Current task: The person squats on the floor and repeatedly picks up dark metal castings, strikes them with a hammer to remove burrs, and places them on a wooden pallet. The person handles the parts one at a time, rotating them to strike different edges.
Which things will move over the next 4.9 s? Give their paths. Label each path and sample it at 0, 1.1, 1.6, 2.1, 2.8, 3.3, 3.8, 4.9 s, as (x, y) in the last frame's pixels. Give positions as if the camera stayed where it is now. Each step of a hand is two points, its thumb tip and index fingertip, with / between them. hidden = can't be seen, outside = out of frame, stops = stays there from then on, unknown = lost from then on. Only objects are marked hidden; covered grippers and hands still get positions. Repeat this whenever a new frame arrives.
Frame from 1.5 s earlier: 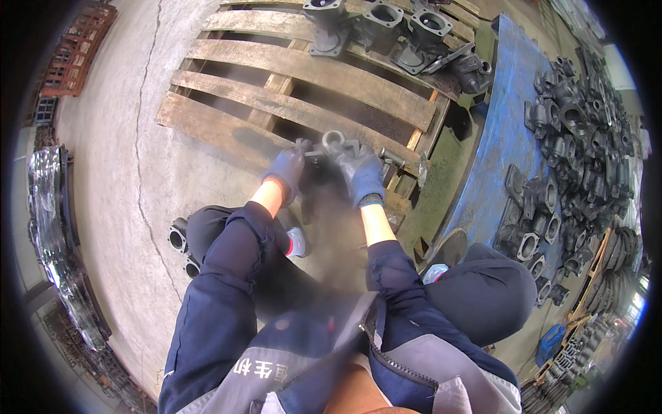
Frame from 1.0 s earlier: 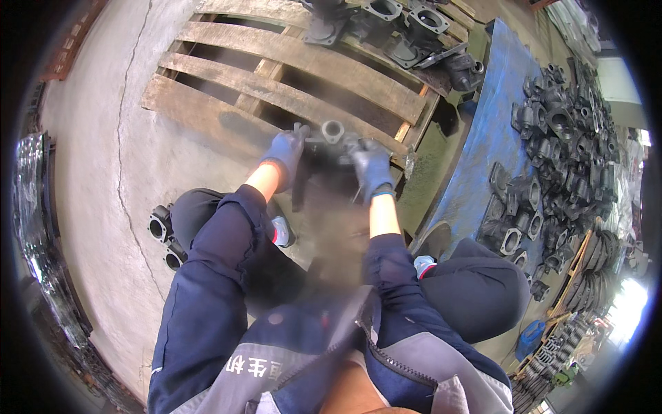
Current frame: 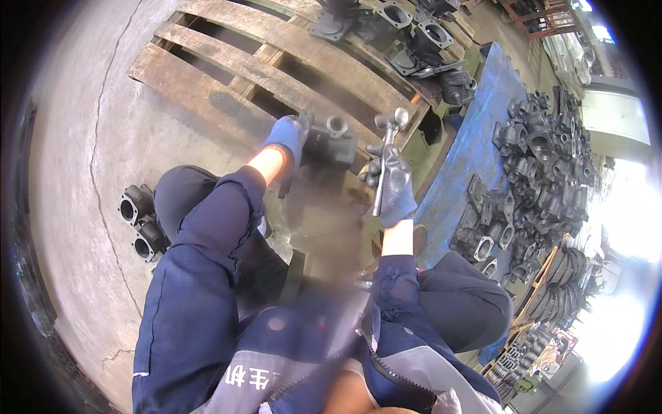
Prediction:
dark metal flanged casting: (325, 148) (328, 149) (328, 147) (330, 148) (324, 149) (332, 140) (324, 144) (395, 5)
steel hammer: (388, 140) (350, 149) (360, 141) (422, 107) (370, 97) (397, 101) (370, 146) (362, 158)
left hand: (311, 122)/(304, 125) (323, 131)/(315, 123) (318, 116)/(315, 123) (312, 112)/(304, 120) (314, 118)/(310, 123) (320, 113)/(312, 122) (307, 119)/(301, 122) (319, 90)/(305, 69)
right hand: (388, 154)/(372, 156) (358, 165)/(354, 168) (353, 166)/(349, 164) (401, 108)/(389, 115) (348, 85)/(340, 94) (373, 87)/(364, 94) (367, 147)/(368, 150) outside

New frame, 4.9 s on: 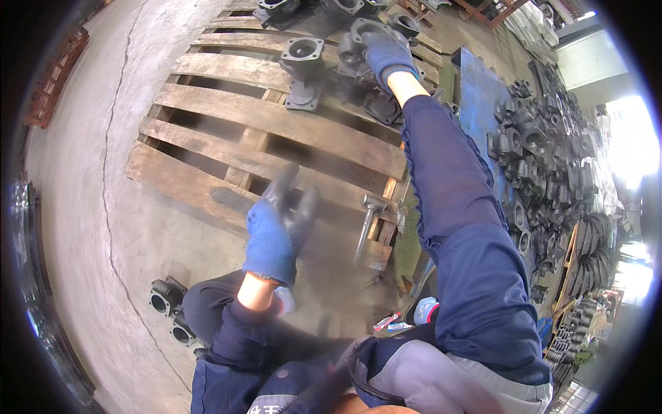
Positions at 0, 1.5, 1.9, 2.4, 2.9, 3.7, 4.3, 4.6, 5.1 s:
dark metal flanged casting: hidden (468, 247) (440, 208) (339, 215) (310, 217) (309, 227) (302, 214) (298, 213) (290, 208)
left hand: (309, 188)/(291, 167) (299, 202)/(297, 198) (303, 210)/(299, 200) (247, 211)/(245, 195) (245, 200)/(247, 192) (281, 244)/(274, 243) (276, 217)/(263, 216) (293, 228)/(290, 229) (273, 226)/(276, 226)
right hand: (368, 47)/(367, 41) (477, 242)/(477, 241) (461, 204)/(455, 201) (354, 204)/(353, 206) (306, 233)/(317, 230) (303, 266)/(315, 254) (391, 205)/(401, 207) (396, 208)/(403, 211) (396, 258)/(398, 253)

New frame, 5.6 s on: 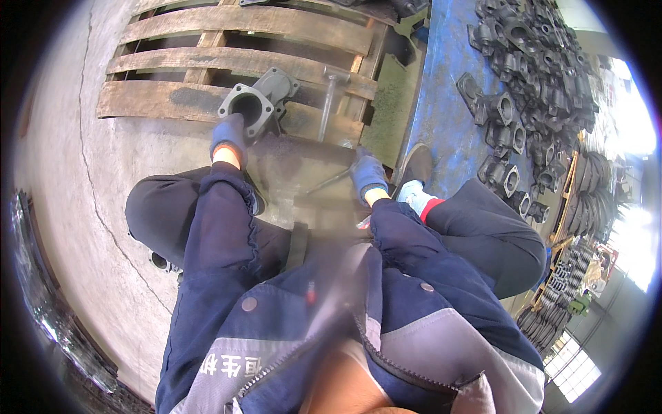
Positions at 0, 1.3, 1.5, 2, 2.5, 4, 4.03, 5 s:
right hand: (355, 161)/(357, 156) (304, 106)/(302, 93) (301, 107)/(300, 93) (303, 114)/(300, 94) (305, 112)/(300, 95) (302, 114)/(303, 114) (300, 115)/(301, 115) (355, 162)/(355, 153)

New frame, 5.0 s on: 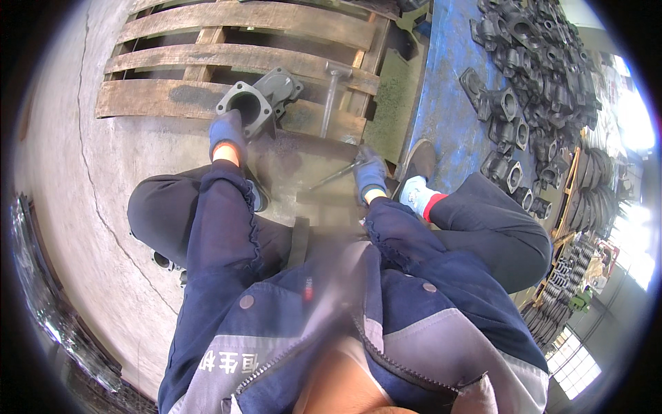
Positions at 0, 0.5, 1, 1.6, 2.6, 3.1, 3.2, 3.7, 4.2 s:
left hand: (237, 126)/(237, 119) (239, 125)/(240, 120) (240, 124)/(244, 125) (238, 117)/(243, 126) (245, 127)/(243, 124) (240, 124)/(245, 126) (241, 124)/(245, 127) (243, 126)/(245, 125) (255, 114)/(259, 117)
right hand: (358, 157)/(358, 148) (335, 149)/(334, 140) (306, 98)/(300, 83) (303, 100)/(297, 84) (307, 93)/(296, 83) (307, 101)/(299, 95) (306, 105)/(295, 96) (300, 109)/(290, 100) (358, 99)/(365, 96)

